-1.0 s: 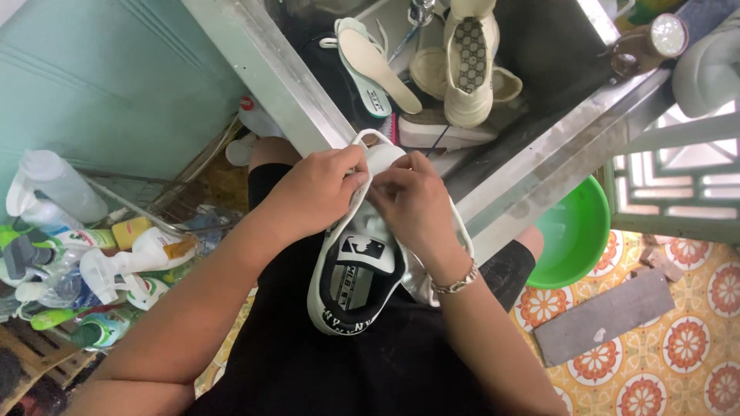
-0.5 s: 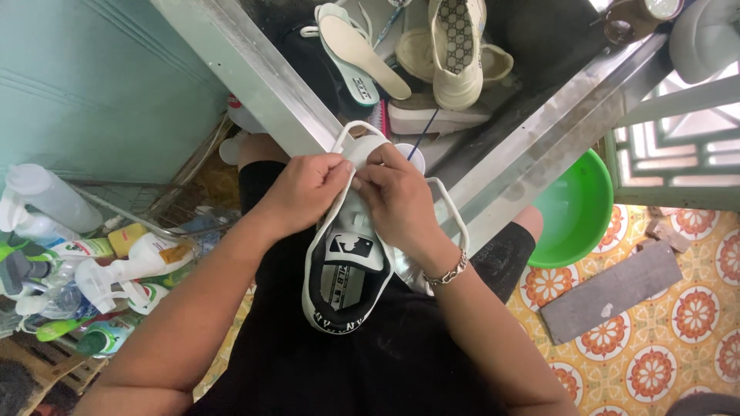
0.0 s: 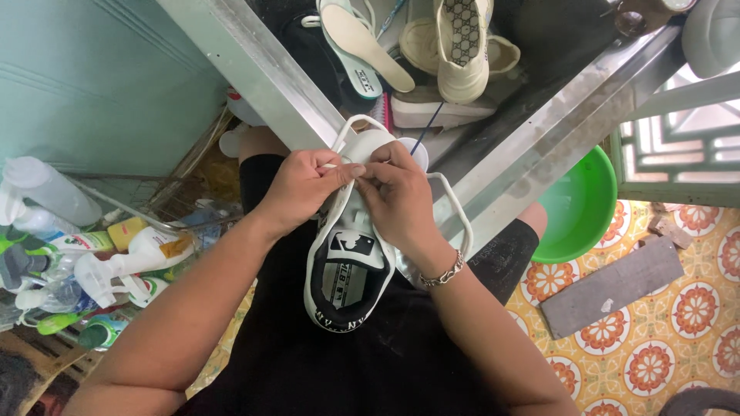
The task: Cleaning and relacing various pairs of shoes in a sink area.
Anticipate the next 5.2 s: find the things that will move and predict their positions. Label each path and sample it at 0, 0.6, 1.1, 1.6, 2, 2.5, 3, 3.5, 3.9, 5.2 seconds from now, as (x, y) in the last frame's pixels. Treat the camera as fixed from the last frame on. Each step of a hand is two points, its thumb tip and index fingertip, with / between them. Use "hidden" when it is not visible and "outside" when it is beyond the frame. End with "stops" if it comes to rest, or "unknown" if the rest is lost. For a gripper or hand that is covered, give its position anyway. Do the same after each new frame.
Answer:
white sneaker with black lining: (354, 235) (354, 235) (358, 234) (360, 229) (358, 225) (364, 237) (366, 248) (374, 241) (372, 240) (280, 124)
white shoelace: (356, 171) (353, 174) (354, 175) (358, 178) (384, 181) (407, 191) (404, 218) (436, 185) (439, 187) (613, 230)
left hand: (357, 169)/(337, 190) (356, 194)/(342, 168) (353, 187)/(338, 194) (355, 194)/(306, 205) (349, 177)/(284, 116) (397, 204)/(396, 193) (387, 220)/(384, 218) (400, 227)/(404, 221) (397, 228)/(405, 226) (230, 113)/(225, 100)
right hand: (356, 183)/(358, 173) (361, 189)/(362, 178) (357, 188)/(360, 180) (365, 181)/(368, 174) (383, 195)/(408, 152) (406, 208)/(418, 173) (403, 244)/(412, 207) (424, 224)/(416, 223) (465, 212)/(462, 220) outside

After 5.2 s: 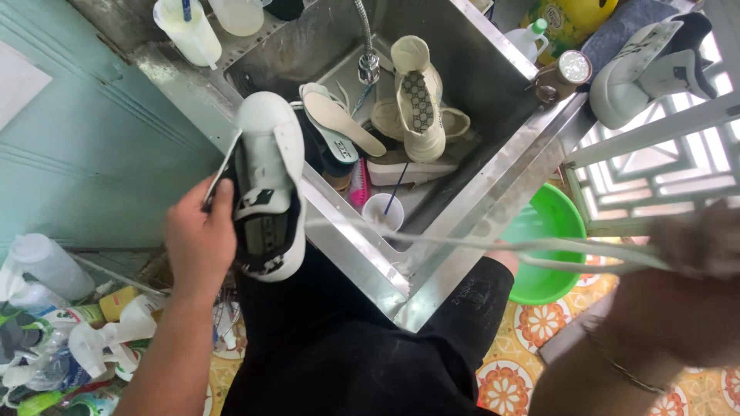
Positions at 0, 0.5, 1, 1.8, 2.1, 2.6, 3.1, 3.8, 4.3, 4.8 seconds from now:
white sneaker with black lining: (268, 185) (271, 174) (271, 174) (271, 174) (271, 174) (271, 174) (271, 174) (262, 162) (258, 159) (272, 173)
white shoelace: (543, 245) (547, 282) (550, 318) (447, 296) (434, 286) (417, 297) (402, 279) (366, 183) (374, 218) (378, 213)
left hand: (227, 181)/(223, 171) (251, 174)/(217, 147) (446, 326)/(440, 331) (413, 255)/(426, 269) (398, 274)/(418, 292) (408, 243)/(429, 224) (327, 224)/(415, 214) (312, 232)/(282, 229) (312, 231)/(283, 231) (328, 252)/(298, 257)

